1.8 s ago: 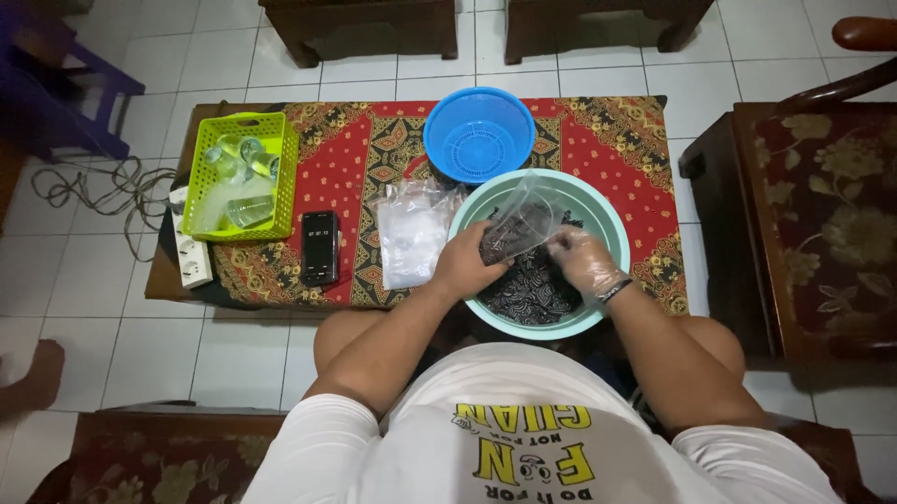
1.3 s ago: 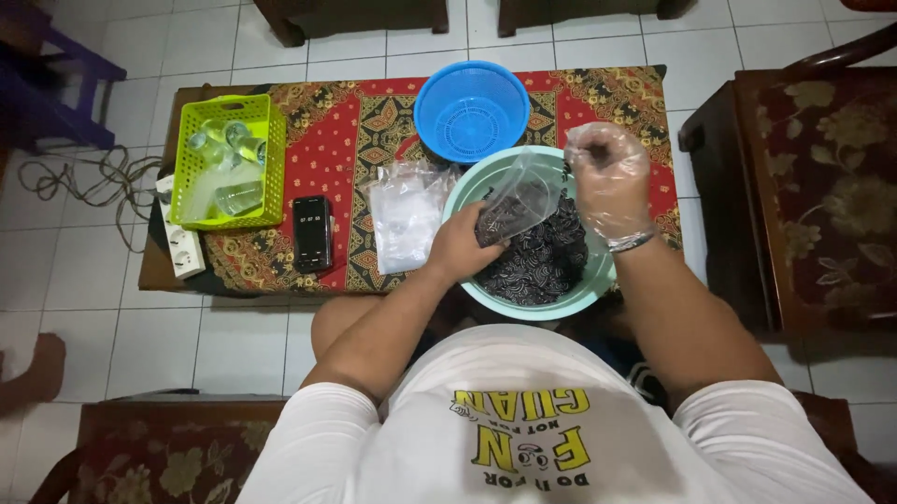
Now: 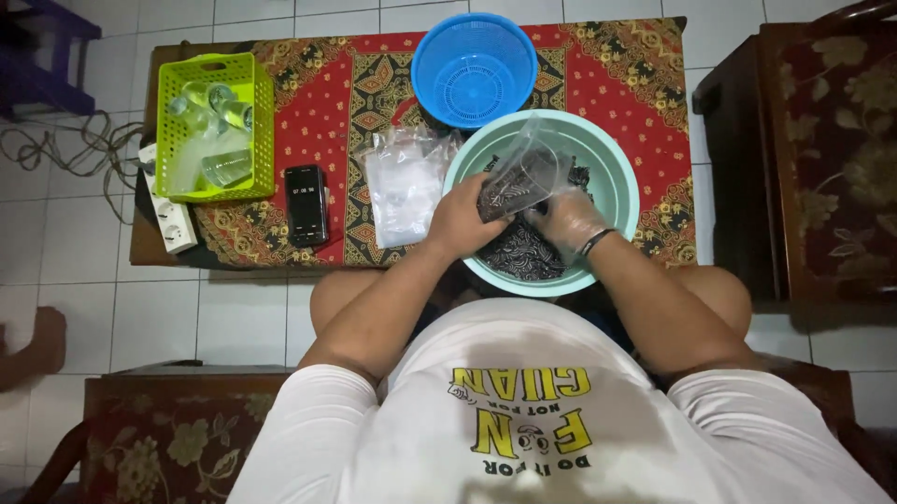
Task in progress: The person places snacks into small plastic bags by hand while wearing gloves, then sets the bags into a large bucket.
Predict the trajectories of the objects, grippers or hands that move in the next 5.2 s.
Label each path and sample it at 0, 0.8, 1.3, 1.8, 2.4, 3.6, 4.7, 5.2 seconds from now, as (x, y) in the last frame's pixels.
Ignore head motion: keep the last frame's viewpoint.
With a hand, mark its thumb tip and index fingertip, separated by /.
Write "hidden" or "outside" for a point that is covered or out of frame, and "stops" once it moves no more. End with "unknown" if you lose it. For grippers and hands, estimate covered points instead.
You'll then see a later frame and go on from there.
right hand: (530, 217)/(535, 205) (525, 222)/(534, 222) (533, 211)/(537, 206) (575, 164)/(576, 157) (598, 134)/(591, 131) (545, 191)/(550, 190) (546, 176)/(544, 179) (567, 138)/(563, 135)

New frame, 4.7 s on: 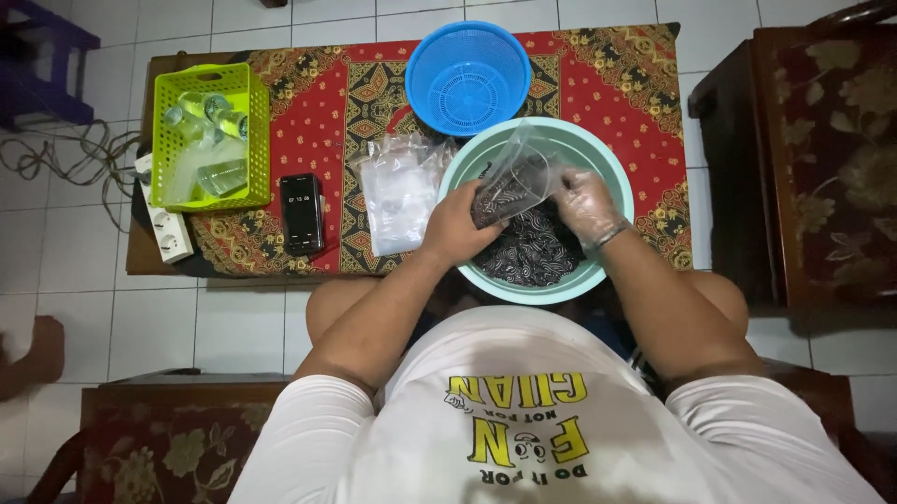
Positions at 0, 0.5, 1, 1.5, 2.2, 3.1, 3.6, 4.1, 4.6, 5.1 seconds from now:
clear plastic bag of dark snacks: (513, 181) (518, 182) (519, 183) (513, 180) (481, 170) (496, 179) (506, 185) stops
left hand: (504, 225)/(487, 184) (505, 226)/(487, 183) (507, 226)/(489, 183) (503, 220)/(488, 178) (493, 215)/(470, 173) (500, 224)/(479, 185) (504, 229)/(486, 188) stops
right hand: (540, 184)/(539, 187) (560, 148)/(556, 145) (581, 142)/(572, 149) (530, 235)/(539, 216) (535, 227)/(540, 213) (537, 218)/(536, 214) (539, 226)/(541, 220) (543, 219)/(547, 218) (542, 215)/(548, 216) (543, 204)/(552, 201)

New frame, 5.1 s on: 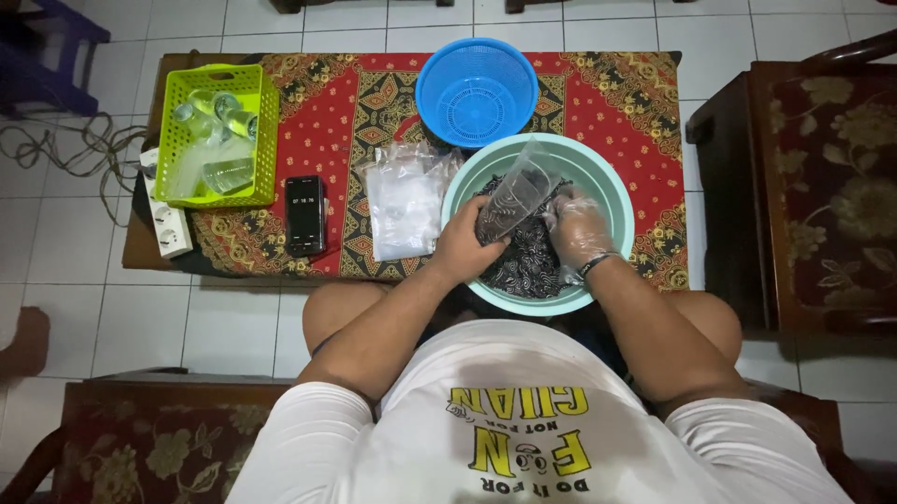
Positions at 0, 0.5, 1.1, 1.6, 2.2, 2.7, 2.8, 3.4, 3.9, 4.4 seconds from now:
clear plastic bag of dark snacks: (514, 197) (519, 199) (524, 206) (545, 211) (536, 207) (532, 211) (521, 231) (506, 216) stops
left hand: (506, 239)/(493, 201) (509, 241)/(496, 199) (521, 247)/(497, 198) (502, 226)/(510, 217) (466, 200)/(480, 205) (535, 257)/(508, 186) (546, 269)/(520, 201) (513, 241)/(502, 200) (520, 246)/(503, 216) (516, 244)/(500, 229)
right hand: (545, 217)/(554, 215) (597, 167)/(606, 160) (552, 198)/(569, 153) (575, 196)/(578, 204) (597, 195)/(604, 208) (561, 207)/(559, 212) (532, 243)/(533, 239) (565, 177)/(562, 177) (536, 244)/(537, 231) (537, 223)/(560, 213)

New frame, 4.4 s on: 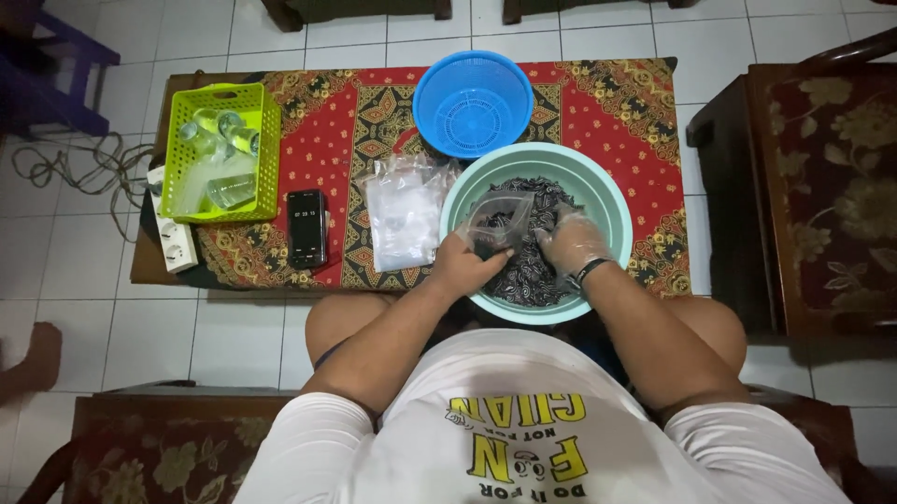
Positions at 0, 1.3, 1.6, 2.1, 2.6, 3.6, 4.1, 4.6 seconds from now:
clear plastic bag of dark snacks: (499, 224) (500, 226) (500, 224) (500, 224) (502, 223) (522, 238) (513, 226) (514, 230)
left hand: (512, 253)/(497, 239) (513, 253)/(496, 229) (512, 253)/(496, 227) (509, 251)/(497, 230) (515, 254)/(496, 225) (511, 259)/(510, 219) (510, 253)/(502, 218) (510, 256)/(502, 220)
right hand: (534, 232)/(558, 221) (529, 247)/(527, 234) (530, 248)/(529, 233) (533, 245)/(532, 237) (531, 241)/(530, 234) (581, 239)/(567, 217) (552, 200)/(550, 191) (534, 255)/(538, 248)

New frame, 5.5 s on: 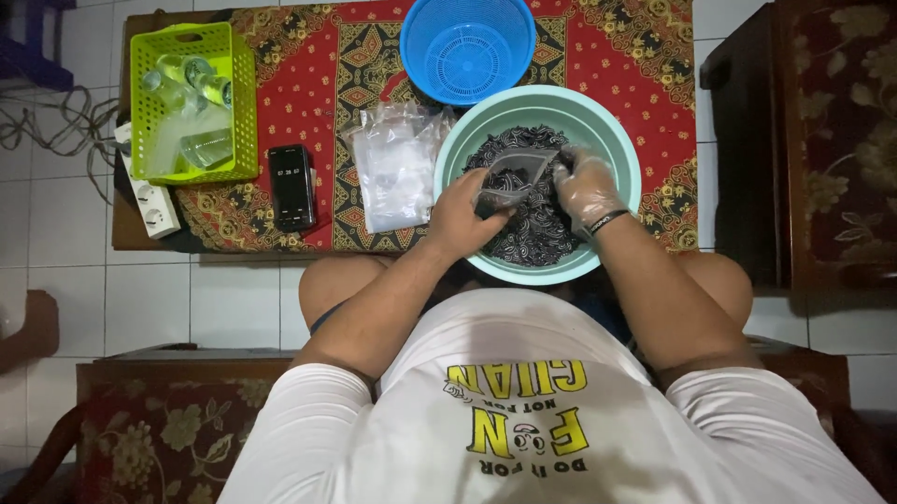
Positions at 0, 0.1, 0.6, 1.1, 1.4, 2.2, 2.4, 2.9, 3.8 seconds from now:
right hand: (551, 175)/(554, 162) (541, 188)/(553, 174) (545, 178)/(540, 167) (543, 177)/(537, 173) (541, 184)/(539, 179) (552, 176)/(550, 167) (567, 167)/(557, 152) (548, 155)/(540, 166) (564, 131)/(558, 135)

